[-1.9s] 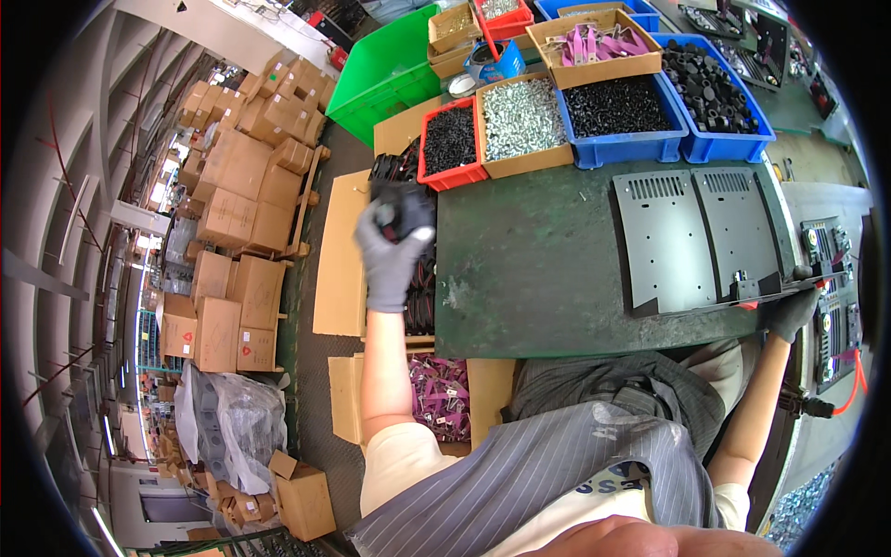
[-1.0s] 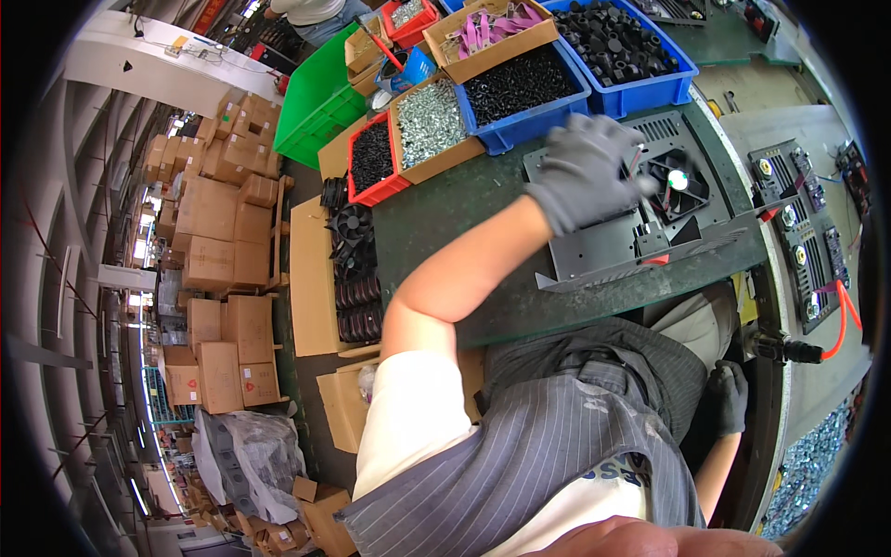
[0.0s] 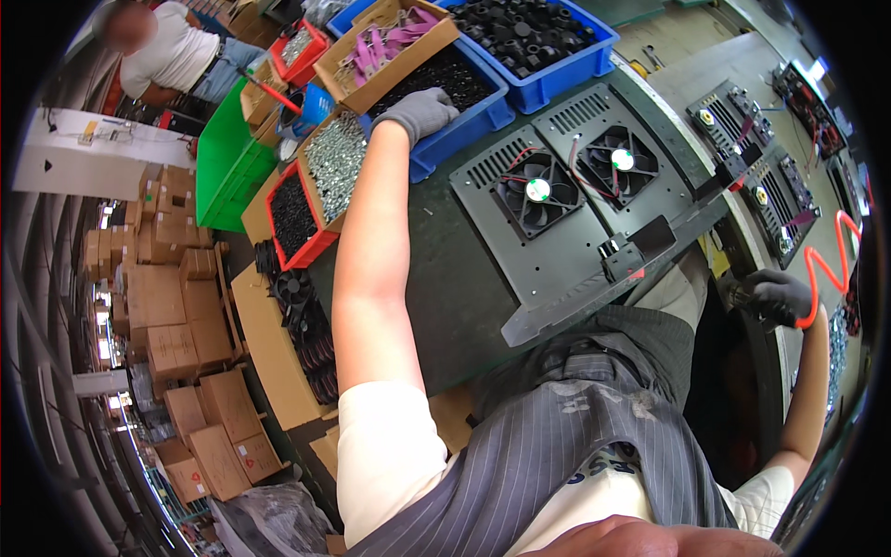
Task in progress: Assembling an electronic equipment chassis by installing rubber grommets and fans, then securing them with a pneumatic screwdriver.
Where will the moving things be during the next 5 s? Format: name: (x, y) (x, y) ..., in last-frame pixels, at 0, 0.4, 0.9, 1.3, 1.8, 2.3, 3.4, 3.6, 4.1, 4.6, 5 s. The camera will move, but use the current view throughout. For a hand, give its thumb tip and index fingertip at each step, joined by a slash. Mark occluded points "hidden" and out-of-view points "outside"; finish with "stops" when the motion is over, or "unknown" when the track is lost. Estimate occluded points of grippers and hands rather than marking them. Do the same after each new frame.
pneumatic screwdriver: (752, 297) (746, 297) (769, 326) (746, 364) (677, 354) (685, 365) (702, 373) (702, 375) (708, 373) (753, 308) (747, 292)
handful of small black screws: hidden (415, 108) (392, 102) (440, 153) (512, 238) (582, 335) (643, 292) (647, 289) hidden hidden hidden
left hand: (458, 115)/(451, 107) (419, 88)/(423, 84) (394, 77)/(405, 71) (415, 113)/(422, 117) (383, 251)/(394, 233) (589, 314)/(611, 304) (650, 265)/(657, 277) (654, 262)/(667, 278) (656, 274)/(667, 277) (499, 294)/(490, 288) (607, 199)/(590, 175)
right hand: (771, 280)/(757, 269) (745, 301)/(736, 288) (773, 328)/(755, 306) (756, 403)/(747, 360) (690, 372)/(680, 313) (699, 391)/(670, 345) (694, 420)/(678, 365) (694, 418)/(679, 360) (720, 415)/(679, 370) (756, 350)/(738, 301) (755, 339)/(737, 289)

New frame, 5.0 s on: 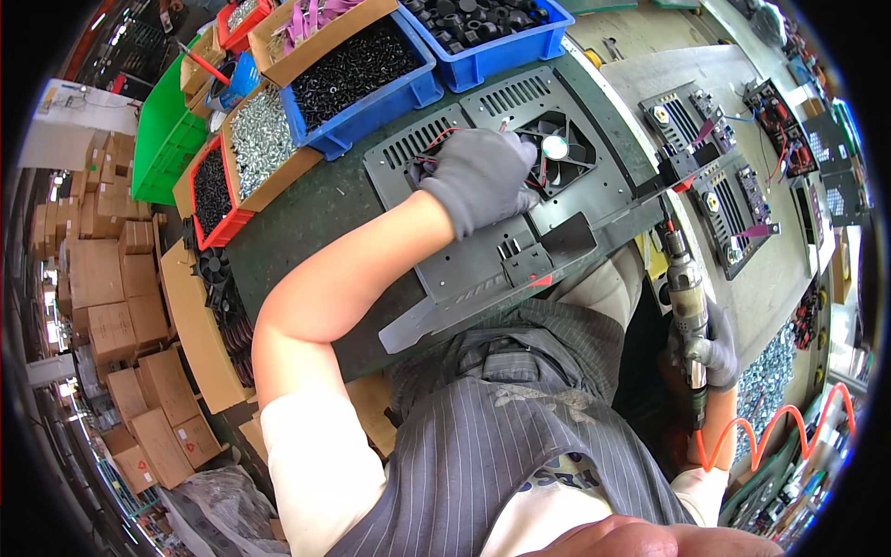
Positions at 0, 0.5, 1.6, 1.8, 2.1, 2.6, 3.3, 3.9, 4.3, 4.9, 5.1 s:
pneumatic screwdriver: (688, 304) (694, 306) (698, 300) (696, 312) (687, 330) (643, 333) (614, 334) (615, 333) (630, 343) (625, 323) (622, 323)
black cooling fan: (554, 152) (576, 150) (622, 190) (623, 195) (637, 202) (637, 202) (637, 202) hidden hidden hidden hidden
gray metal chassis with red switch: (568, 174) (568, 174) (586, 160) (590, 171) (590, 163) stops
handful of small black screws: hidden hidden hidden hidden hidden (497, 131) (501, 143) (540, 165) (549, 162) (563, 158) (560, 154)
left hand: (539, 187)/(523, 160) (573, 154)/(560, 145) (638, 193)/(628, 201) (623, 185)/(607, 186) (570, 128)/(565, 111) (510, 103)/(540, 107) (499, 104)/(537, 111) (548, 139)/(557, 145) (601, 176)/(598, 163) (580, 110)/(599, 134) (575, 105)/(599, 132)
right hand: (692, 352)/(677, 295) (699, 357)/(683, 301) (694, 352)/(688, 295) (692, 362)/(684, 301) (689, 381)/(668, 317) (648, 412)/(622, 309) (608, 415)/(588, 316) (607, 416)/(592, 313) (649, 422)/(594, 338) (627, 406)/(599, 316) (621, 404)/(597, 315)

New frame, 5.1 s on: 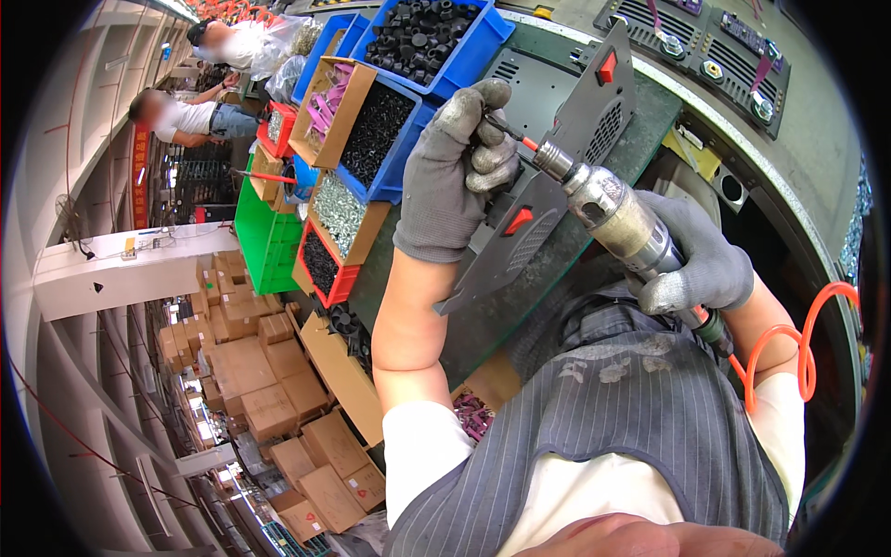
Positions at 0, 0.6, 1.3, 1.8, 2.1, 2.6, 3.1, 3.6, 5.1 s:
pneumatic screwdriver: (625, 228) (663, 232) (678, 256) (665, 239) (677, 250) (690, 244) (622, 234) (616, 229) (680, 259)
gray metal chassis with red switch: (571, 104) (571, 104) (555, 135) (568, 133) (572, 113) stops
left hand: (458, 93)/(504, 91) (489, 100)/(507, 94) (529, 155)/(534, 145) (534, 162)/(543, 145) (476, 123)/(489, 108) (467, 112)/(495, 107) (444, 97)/(498, 103) (464, 100)/(505, 118) (470, 109)/(492, 101)
right hand: (648, 307)/(611, 233) (679, 322)/(643, 219) (691, 311)/(665, 247) (682, 294)/(656, 240) (691, 311)/(667, 251) (714, 324)/(671, 228) (638, 307)/(600, 218) (630, 305)/(600, 217) (685, 297)/(667, 250)

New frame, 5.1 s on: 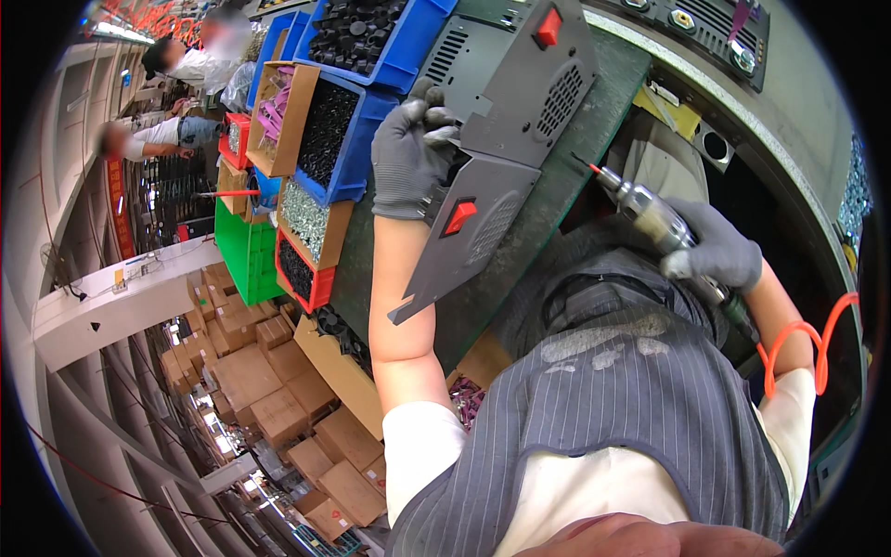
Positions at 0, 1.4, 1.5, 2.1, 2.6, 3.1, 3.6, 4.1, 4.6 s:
pneumatic screwdriver: (663, 230) (613, 208) (618, 203) (686, 177) (673, 159) (675, 215) (661, 222) (618, 292) (601, 317)
gray metal chassis with red switch: (462, 223) (462, 223) (462, 223) (462, 223) (462, 223) (462, 223) (466, 181) (450, 203) (450, 203)
left hand: (419, 92)/(442, 80) (465, 80)/(488, 72) (455, 60)/(488, 52) (538, 65)/(552, 62) (508, 64)/(524, 61) (380, 211)/(396, 201) (441, 247)/(445, 225) (480, 264)/(503, 247) (494, 260)/(522, 254)
right hand: (671, 273)/(649, 220) (635, 297)/(595, 191) (641, 298)/(602, 186) (694, 224)/(678, 175) (686, 197)/(661, 151) (683, 251)/(658, 204) (662, 253)/(644, 205) (640, 344)/(615, 286) (610, 371)/(597, 306)

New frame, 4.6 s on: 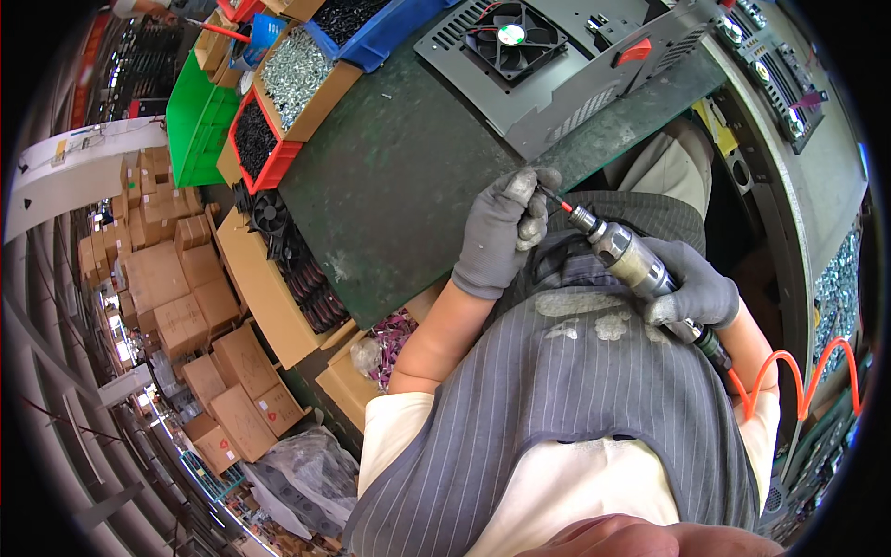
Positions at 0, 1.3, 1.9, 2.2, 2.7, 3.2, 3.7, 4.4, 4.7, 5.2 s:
pneumatic screwdriver: (639, 269) (725, 215) (730, 209) (740, 221) (749, 219) (726, 196) (661, 258) (612, 260) (612, 259) (623, 276)
black cooling fan: (514, 39) (531, 45) (533, 72) (587, 108) (597, 92) (568, 110) (566, 99) stops
handful of small black screws: (536, 188) hidden hidden hidden hidden hidden hidden (509, 182) (513, 180) hidden
left hand: (527, 174)/(556, 180) (481, 23)/(521, 17) (557, 71)/(547, 82) (605, 99)/(600, 115) (624, 81)/(614, 100) (616, 90)/(615, 102) (471, 140)/(500, 134) (495, 164)/(526, 169) (500, 160)/(527, 170) (516, 176)/(540, 180)
right hand: (656, 325)/(621, 261) (749, 268)/(711, 207) (750, 268)/(715, 208) (757, 282)/(725, 215) (764, 274)/(733, 208) (731, 258)/(711, 184) (674, 309)/(649, 246) (626, 315)/(594, 251) (626, 315)/(597, 246) (639, 335)/(609, 260)

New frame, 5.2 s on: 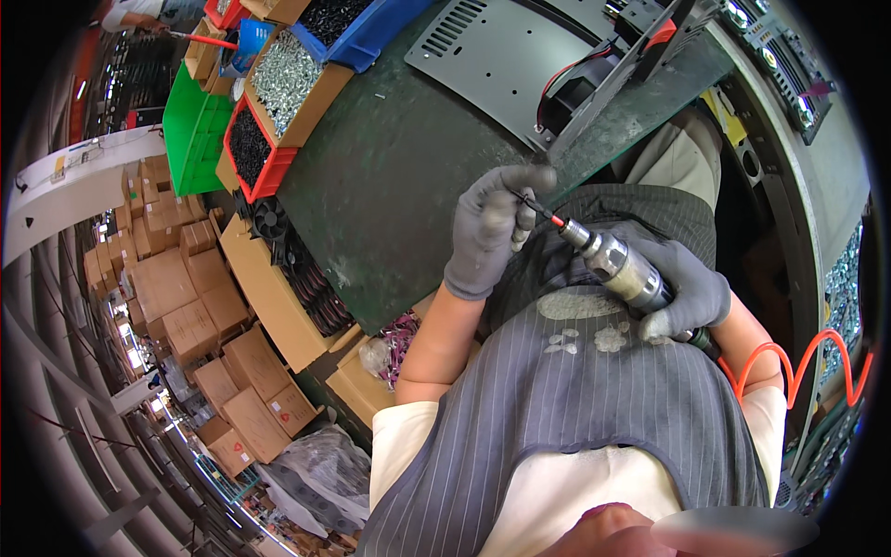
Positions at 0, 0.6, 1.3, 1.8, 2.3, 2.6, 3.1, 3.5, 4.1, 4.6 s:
pneumatic screwdriver: (631, 278) (658, 250) (645, 241) (646, 243) (644, 240) (645, 237) (635, 256) (629, 263) (654, 281) (667, 249)
handful of small black screws: hidden hidden hidden hidden hidden hidden (459, 168) (504, 183) hidden hidden
left hand: (515, 178)/(541, 180) (554, 154)/(544, 139) (547, 161)/(540, 138) (546, 164)/(543, 143) (542, 163)/(540, 137) (518, 155)/(517, 131) (449, 141)/(464, 124) (488, 168)/(510, 163) (530, 192)/(545, 188) (514, 91)/(527, 88)
right hand: (648, 341)/(616, 261) (672, 293)/(638, 239) (657, 284)/(624, 231) (659, 287)/(627, 235) (651, 276)/(623, 225) (651, 282)/(627, 228) (644, 314)/(615, 243) (644, 327)/(607, 255) (667, 355)/(627, 271) (679, 310)/(642, 239)

